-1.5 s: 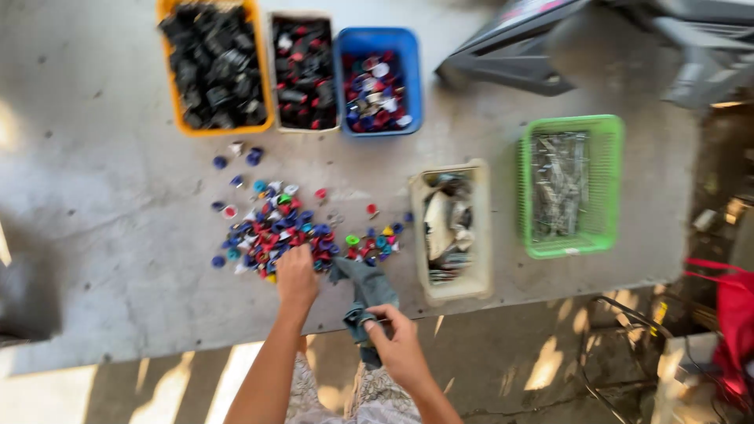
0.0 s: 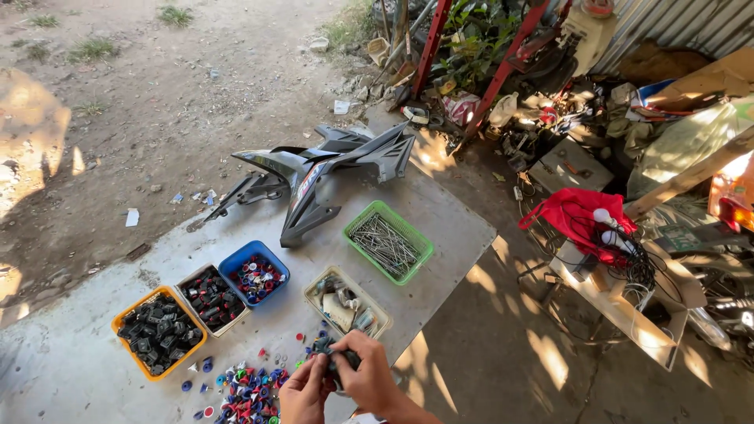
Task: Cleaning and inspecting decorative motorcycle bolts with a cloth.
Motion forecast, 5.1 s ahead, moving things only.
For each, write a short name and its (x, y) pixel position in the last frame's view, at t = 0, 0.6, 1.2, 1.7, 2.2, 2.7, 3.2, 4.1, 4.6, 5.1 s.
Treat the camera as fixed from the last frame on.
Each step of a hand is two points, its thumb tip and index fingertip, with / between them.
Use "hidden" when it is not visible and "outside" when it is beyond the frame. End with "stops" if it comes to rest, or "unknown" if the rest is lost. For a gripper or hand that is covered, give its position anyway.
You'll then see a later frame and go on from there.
dark grey-green cloth: (337, 366) (320, 378) (328, 367) (301, 386) (253, 411) outside (243, 411) outside (217, 407) (220, 404)
left hand: (317, 360)/(325, 358) (294, 365)/(304, 361) (304, 364)/(317, 357) (283, 382)/(293, 369) (244, 417)/(254, 406) (232, 412)/(242, 399) (211, 408)/(231, 392) outside/(217, 397) (187, 420)/(224, 399) outside/(185, 399)
right hand: (334, 359)/(334, 356) (314, 370)/(315, 368) (322, 363)/(323, 359) (299, 389)/(297, 385) (254, 407)/(248, 405) (249, 419)/(241, 421) (234, 423)/(227, 423) outside (205, 416)/(200, 418) (218, 408)/(215, 411)

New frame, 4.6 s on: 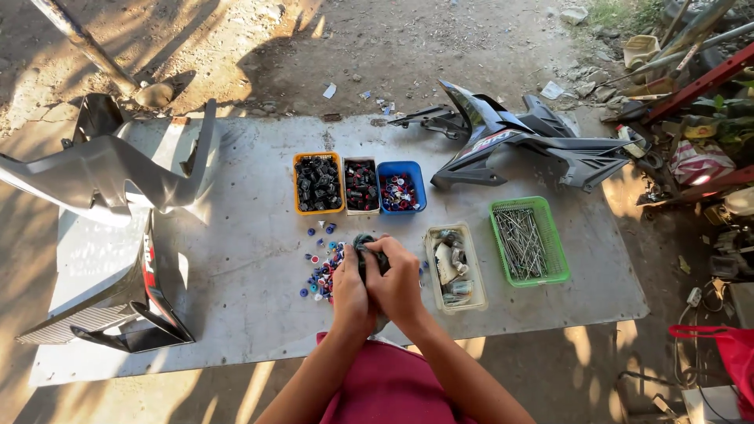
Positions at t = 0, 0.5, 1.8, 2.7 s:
dark grey-green cloth: (369, 253) (372, 253) (396, 277) (371, 307)
left hand: (343, 248)/(370, 253) (325, 239)/(354, 232) (391, 275)/(393, 267) (355, 258)/(352, 257)
right hand: (364, 252)/(361, 251) (369, 255)/(367, 255) (405, 259)/(402, 281) (382, 273)/(381, 274)

